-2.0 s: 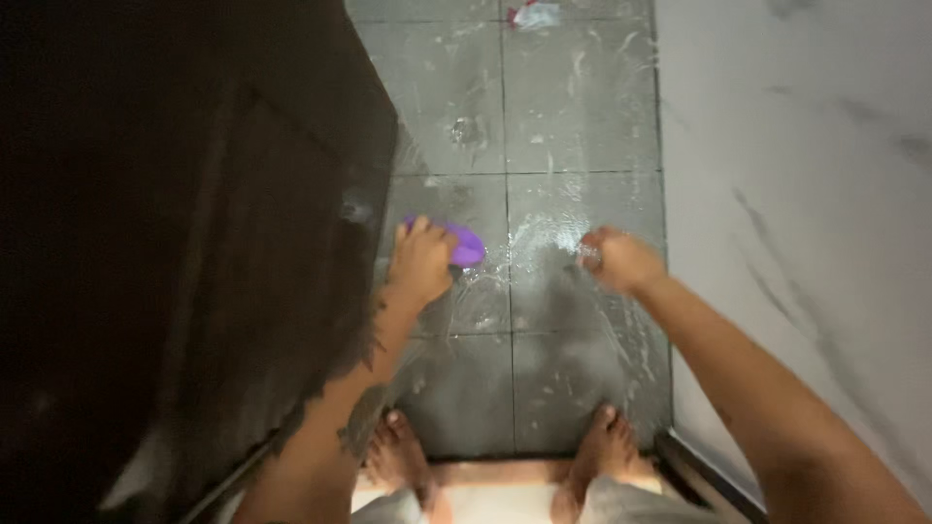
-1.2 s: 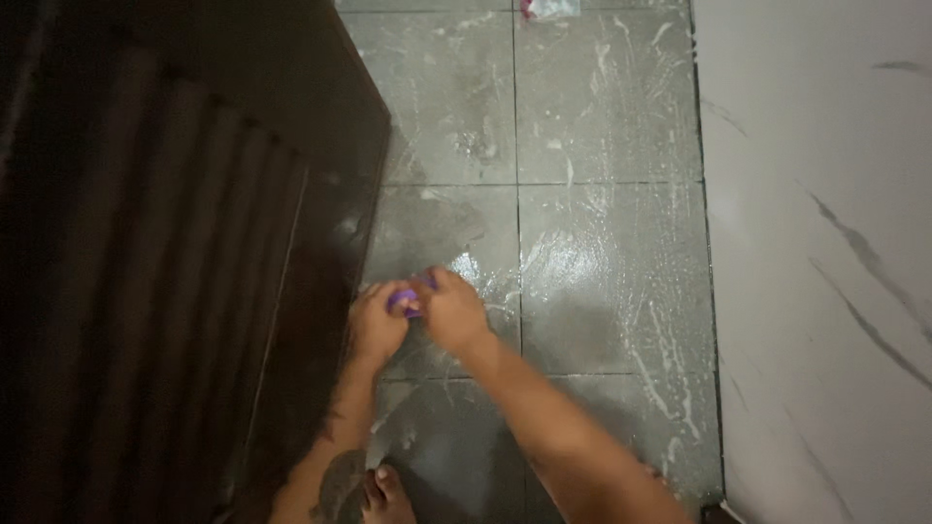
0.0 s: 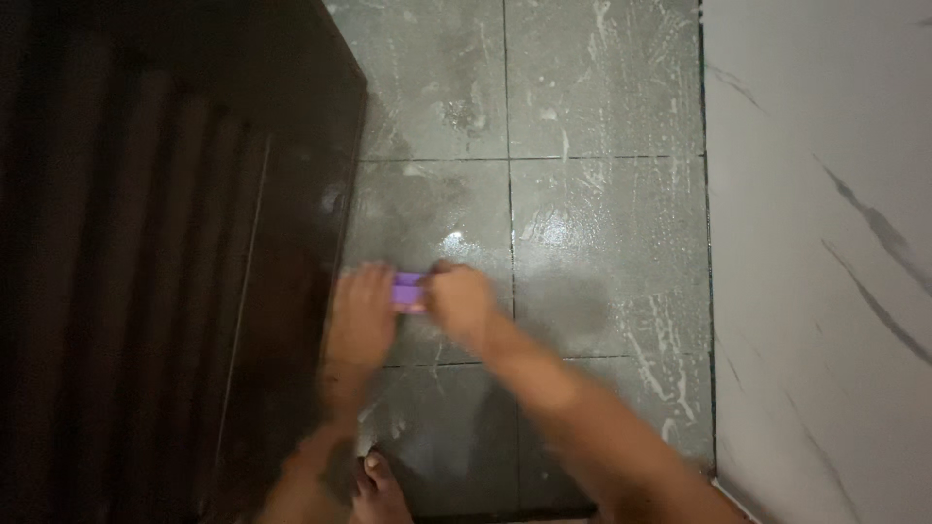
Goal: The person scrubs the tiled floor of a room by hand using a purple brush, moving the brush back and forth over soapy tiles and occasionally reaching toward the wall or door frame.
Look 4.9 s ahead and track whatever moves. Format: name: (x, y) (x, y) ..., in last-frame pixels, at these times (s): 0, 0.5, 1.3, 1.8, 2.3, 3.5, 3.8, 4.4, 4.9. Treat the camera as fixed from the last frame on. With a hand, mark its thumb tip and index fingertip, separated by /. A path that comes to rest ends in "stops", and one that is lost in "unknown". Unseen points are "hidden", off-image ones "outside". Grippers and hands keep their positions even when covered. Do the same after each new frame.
purple scrub brush: (405, 291) (426, 307) (458, 332) (421, 328) (656, 343) (543, 367) (651, 384) (378, 386) (626, 422)
left hand: (406, 309)/(393, 278) (542, 307)/(538, 275) (460, 359)/(460, 325) (419, 342)/(425, 306) (656, 363)/(663, 330) (536, 385)/(540, 367) (648, 389)/(643, 391) (373, 418)/(388, 372) (360, 471)/(364, 486)
right hand: (426, 309)/(425, 300) (550, 325)/(554, 319) (473, 357)/(478, 332) (437, 343)/(431, 318) (672, 367)/(657, 331) (562, 396)/(554, 365) (659, 415)/(654, 378) (404, 395)/(403, 393) (639, 441)/(617, 423)

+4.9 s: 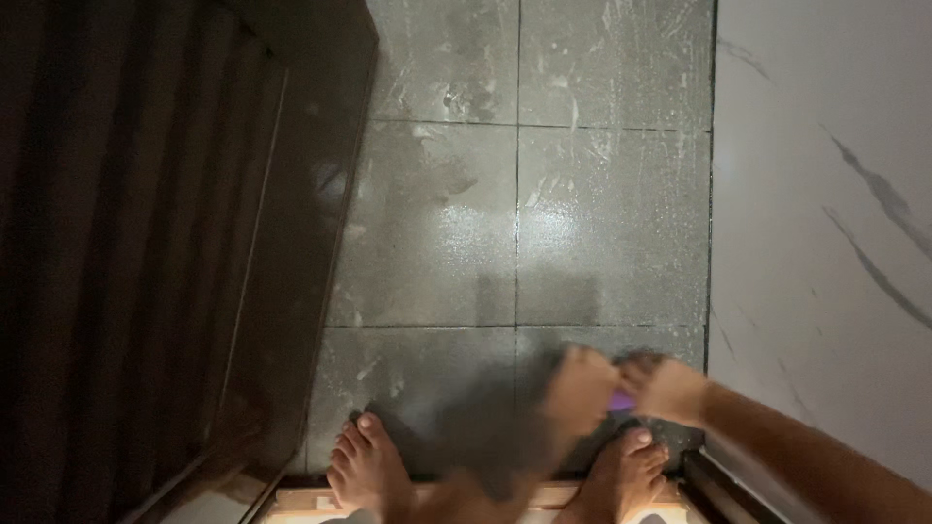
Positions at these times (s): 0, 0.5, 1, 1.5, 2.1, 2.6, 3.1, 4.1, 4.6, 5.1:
purple scrub brush: (620, 390) (456, 384) (417, 298) (649, 255) (399, 197) (669, 216) (486, 179) (641, 174) (408, 146) (592, 145)
left hand: (361, 425)/(364, 440) (462, 392)/(462, 376) (389, 334)/(408, 298) (640, 250)/(643, 230) (388, 205)/(390, 194) (657, 227)/(658, 216) (478, 180)/(476, 175) (630, 171)/(629, 159) (393, 145)/(400, 132) (574, 154)/(581, 139)
right hand: (631, 412)/(610, 395) (482, 411)/(470, 379) (441, 328)/(440, 310) (651, 286)/(651, 248) (415, 205)/(410, 189) (682, 246)/(673, 211) (498, 187)/(493, 173) (645, 202)/(642, 168) (420, 177)/(422, 132) (600, 168)/(599, 133)

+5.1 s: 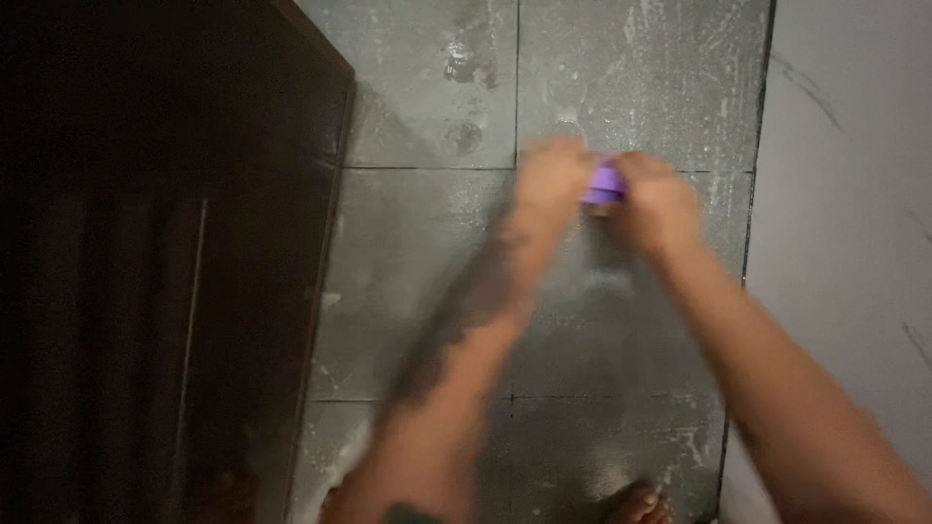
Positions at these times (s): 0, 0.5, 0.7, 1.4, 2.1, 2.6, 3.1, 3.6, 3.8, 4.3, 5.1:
purple scrub brush: (601, 182) (648, 182) (507, 178) (541, 187) (596, 236) (384, 305) (658, 335) (549, 305) (439, 309) (513, 319) (459, 339)
left hand: (579, 186)/(588, 169) (637, 207)/(640, 166) (496, 175)/(501, 161) (521, 204)/(529, 182) (587, 226)/(590, 227) (373, 318)/(380, 288) (636, 340)/(633, 330) (531, 324)/(541, 298) (429, 339)/(439, 295) (501, 348)/(500, 313) (459, 371)/(468, 325)
right hand: (609, 216)/(610, 175) (650, 216)/(651, 172) (519, 198)/(514, 167) (552, 218)/(556, 180) (610, 267)/(606, 227) (403, 336)/(399, 292) (654, 362)/(656, 323) (561, 338)/(561, 303) (459, 334)/(456, 302) (529, 347)/(522, 316) (472, 362)/(470, 333)

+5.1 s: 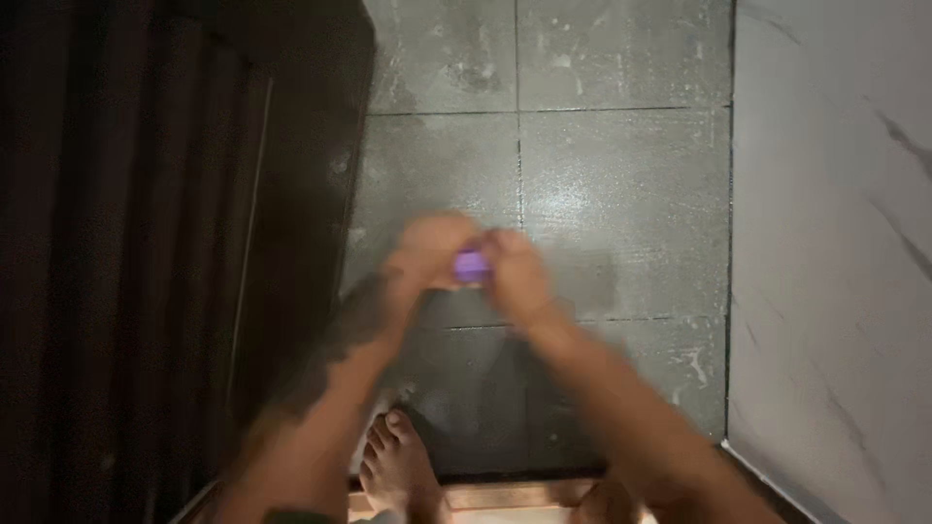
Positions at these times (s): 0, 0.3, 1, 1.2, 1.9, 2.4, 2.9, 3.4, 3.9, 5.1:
purple scrub brush: (469, 263) (439, 273) (594, 308) (475, 322) (658, 360) (472, 384) (473, 407) (604, 396) (428, 324) (426, 257)
left hand: (470, 294)/(477, 253) (435, 304)/(443, 256) (591, 325)/(611, 298) (473, 351)/(480, 319) (666, 415)/(661, 408) (463, 400)/(454, 383) (451, 432)/(461, 404) (593, 424)/(598, 390) (412, 352)/(429, 321) (421, 282)/(429, 241)
right hand: (481, 284)/(479, 257) (460, 298)/(458, 259) (608, 315)/(613, 299) (501, 317)/(501, 301) (687, 375)/(685, 355) (508, 412)/(517, 415) (505, 434)/(508, 417) (640, 420)/(647, 409) (444, 363)/(470, 350) (448, 282)/(447, 255)

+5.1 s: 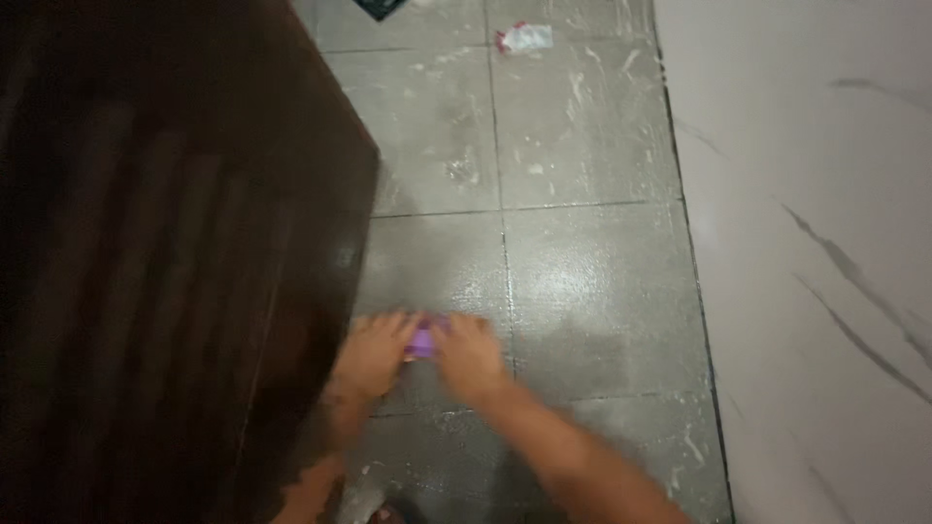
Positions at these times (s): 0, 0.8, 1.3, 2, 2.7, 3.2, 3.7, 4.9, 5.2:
purple scrub brush: (421, 339) (575, 319) (553, 313) (446, 332) (608, 322) (443, 337) (594, 331) (589, 340) (484, 350)
left hand: (417, 363)/(424, 325) (570, 344)/(561, 320) (543, 353)/(541, 317) (425, 334)/(430, 331) (619, 393)/(600, 326) (433, 344)/(435, 315) (592, 380)/(570, 327) (592, 379)/(590, 324) (484, 372)/(484, 335)
right hand: (441, 363)/(441, 337) (579, 339)/(592, 316) (547, 332)/(567, 301) (468, 364)/(464, 337) (623, 323)/(621, 298) (469, 362)/(465, 346) (611, 333)/(613, 324) (604, 378)/(606, 341) (499, 363)/(498, 341)

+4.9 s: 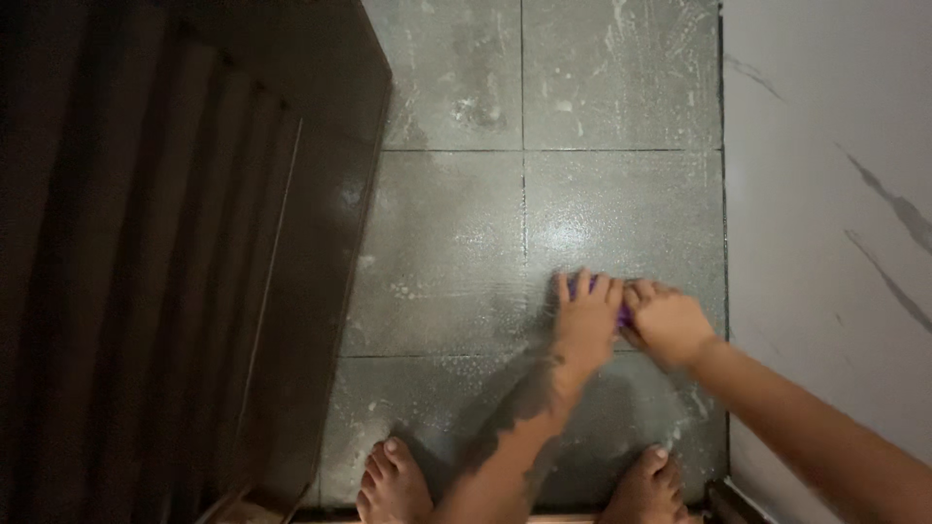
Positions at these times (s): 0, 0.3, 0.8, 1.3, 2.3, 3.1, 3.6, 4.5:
purple scrub brush: (615, 304) (505, 308) (469, 295) (640, 283) (541, 275) (436, 269) (556, 244) (435, 227)
left hand: (616, 344)/(619, 287) (503, 330)/(506, 292) (471, 309)/(469, 284) (635, 320)/(642, 273) (532, 294)/(539, 259) (430, 289)/(436, 259) (539, 253)/(540, 238) (436, 262)/(445, 203)
right hand: (626, 343)/(631, 305) (519, 322)/(519, 299) (477, 310)/(478, 285) (649, 317)/(643, 283) (553, 286)/(548, 262) (455, 269)/(448, 254) (568, 249)/(562, 236) (459, 229)/(455, 207)

